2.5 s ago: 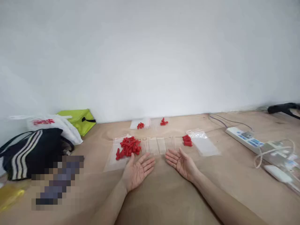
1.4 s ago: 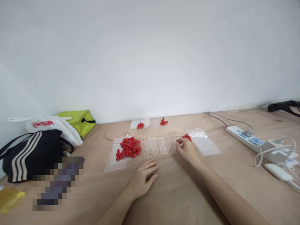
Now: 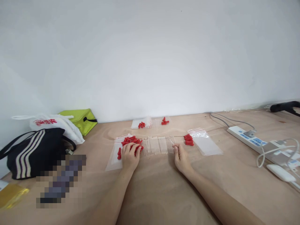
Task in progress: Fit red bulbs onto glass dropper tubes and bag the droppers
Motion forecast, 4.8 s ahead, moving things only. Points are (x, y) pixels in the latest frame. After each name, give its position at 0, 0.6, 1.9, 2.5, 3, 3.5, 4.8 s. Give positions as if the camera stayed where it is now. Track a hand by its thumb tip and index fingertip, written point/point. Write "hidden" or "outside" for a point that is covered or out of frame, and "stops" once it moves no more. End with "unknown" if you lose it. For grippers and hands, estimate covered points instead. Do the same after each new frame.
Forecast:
red rubber bulb: hidden (153, 156) (153, 159) (153, 159) (152, 164) (153, 162) (153, 161)
glass dropper tube: (174, 146) (162, 154) (161, 159) (160, 159) (160, 162) stops
left hand: (139, 146)/(139, 146) (152, 159)/(152, 159) (157, 161)/(157, 158) (156, 161)/(157, 157) (156, 163)/(158, 164) (158, 163)/(160, 161) (157, 162)/(158, 160)
right hand: (175, 148)/(172, 148) (165, 155)/(162, 156) (162, 160)/(162, 164) (163, 160)/(158, 163) (163, 163)/(160, 165) (163, 162)/(160, 164) (164, 162)/(162, 161)

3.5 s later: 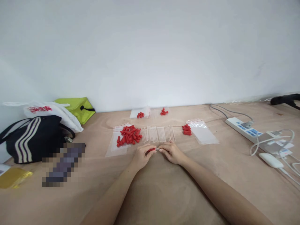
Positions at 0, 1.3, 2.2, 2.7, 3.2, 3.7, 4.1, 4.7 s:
red rubber bulb: (151, 150) (151, 149) (175, 126) stops
glass dropper tube: (159, 149) (160, 149) (177, 134) stops
red rubber bulb: hidden hidden hidden hidden (133, 138) (151, 148) stops
glass dropper tube: hidden hidden hidden hidden (172, 135) (162, 143) (159, 146) (158, 148)
left hand: (155, 151)/(157, 149) (154, 150)/(156, 149) (145, 143)/(145, 145) (138, 135)/(134, 134) (137, 136)/(135, 135) (153, 153)/(153, 147) (152, 148)/(152, 148) (152, 149)/(153, 148)
right hand: (160, 150)/(157, 152) (161, 150)/(160, 149) (177, 133)/(177, 133) (174, 134)/(175, 136) (172, 133)/(172, 135) (167, 145)/(163, 145) (165, 148)/(161, 148) (164, 149)/(160, 150)

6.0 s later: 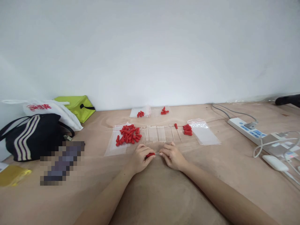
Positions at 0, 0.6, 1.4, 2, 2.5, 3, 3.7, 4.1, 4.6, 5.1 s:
red rubber bulb: (150, 155) (173, 123) (174, 126) stops
glass dropper tube: (159, 154) (176, 131) (177, 135) stops
red rubber bulb: hidden hidden hidden (186, 129) (166, 141) (163, 143) (162, 144) (162, 149) (161, 151) (163, 148)
glass dropper tube: hidden hidden hidden hidden hidden (149, 144) (154, 146) (155, 149) (155, 151) (156, 148)
left hand: (154, 155)/(155, 156) (148, 146)/(148, 141) (148, 147)/(149, 147) (146, 133)/(145, 132) (146, 130)/(146, 131) (144, 147)/(149, 144) (150, 148)/(153, 148) (152, 151)/(155, 150) (152, 152)/(155, 153) (153, 150)/(156, 148)
right hand: (161, 153)/(159, 156) (176, 130)/(177, 128) (186, 133)/(187, 131) (185, 130)/(186, 129) (166, 143)/(162, 140) (164, 145)/(160, 143) (164, 146)/(160, 146) (161, 149)/(157, 149) (160, 152)/(157, 152) (160, 149)/(159, 149)

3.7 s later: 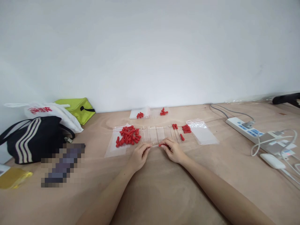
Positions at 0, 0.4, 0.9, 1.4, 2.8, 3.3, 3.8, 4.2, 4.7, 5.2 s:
red rubber bulb: (162, 144) (161, 149) (161, 151) (162, 148) (164, 143) (182, 123) (179, 125) (176, 126) stops
glass dropper tube: (154, 147) (155, 149) (155, 151) (156, 149) (156, 147) (179, 133) stops
red rubber bulb: (182, 137) (182, 137) (182, 137) (182, 137) (182, 137) (182, 137) (182, 137) (182, 138) (170, 141) (166, 149)
left hand: (149, 149)/(153, 148) (151, 151)/(154, 151) (152, 153)/(155, 153) (153, 150)/(156, 148) (153, 151)/(156, 148) (152, 152)/(153, 141) (151, 152)/(154, 144) (145, 144)/(146, 144) (150, 132)/(146, 133) (148, 131)/(145, 131)
right hand: (163, 146)/(160, 147) (160, 150)/(156, 149) (160, 152)/(157, 153) (160, 150)/(158, 150) (160, 145)/(161, 142) (180, 124)/(180, 118) (178, 126)/(180, 123) (183, 135)/(185, 139) (172, 139)/(174, 142) (164, 149)/(164, 149)

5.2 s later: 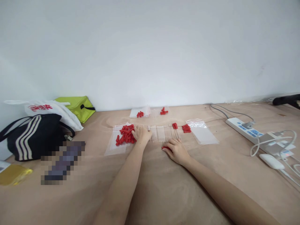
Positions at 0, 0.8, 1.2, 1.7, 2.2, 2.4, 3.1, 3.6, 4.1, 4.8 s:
red rubber bulb: (165, 148) (166, 144) (162, 146) (162, 149) (162, 151) (162, 152) (161, 150) (166, 139) (180, 125) (178, 127)
glass dropper tube: hidden (151, 139) (155, 148) (155, 149) (157, 151) (157, 152) (156, 150) (159, 147) (183, 133) (180, 135)
left hand: (148, 130)/(144, 130) (149, 139)/(150, 140) (151, 149)/(154, 148) (151, 150)/(156, 149) (151, 151)/(157, 151) (151, 152)/(157, 152) (152, 152)/(157, 151) (157, 153)/(159, 151) (152, 149)/(154, 149) (150, 147)/(149, 150)
right hand: (164, 148)/(164, 148) (166, 145)/(165, 146) (163, 149)/(159, 146) (161, 150)/(159, 151) (161, 152)/(160, 153) (161, 154)/(160, 153) (160, 152)/(158, 151) (157, 146)/(158, 145) (180, 129)/(182, 129) (190, 132)/(189, 132)

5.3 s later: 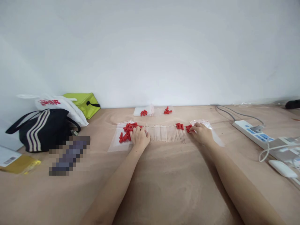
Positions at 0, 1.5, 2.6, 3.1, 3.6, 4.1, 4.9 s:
red rubber bulb: (191, 131) (165, 148) (164, 150) (164, 150) (169, 148) (168, 151) (174, 129)
glass dropper tube: hidden (157, 148) (159, 150) (159, 150) (159, 147) (159, 150) (166, 140)
left hand: (148, 133)/(146, 132) (156, 148)/(155, 149) (157, 150)/(156, 153) (157, 150)/(157, 154) (154, 148)/(155, 149) (155, 150)/(155, 153) (159, 150)/(160, 147)
right hand: (191, 131)/(191, 132) (165, 148)/(163, 149) (165, 151)/(162, 151) (164, 152)/(161, 152) (165, 150)/(165, 149) (163, 152)/(164, 153) (172, 131)/(174, 130)

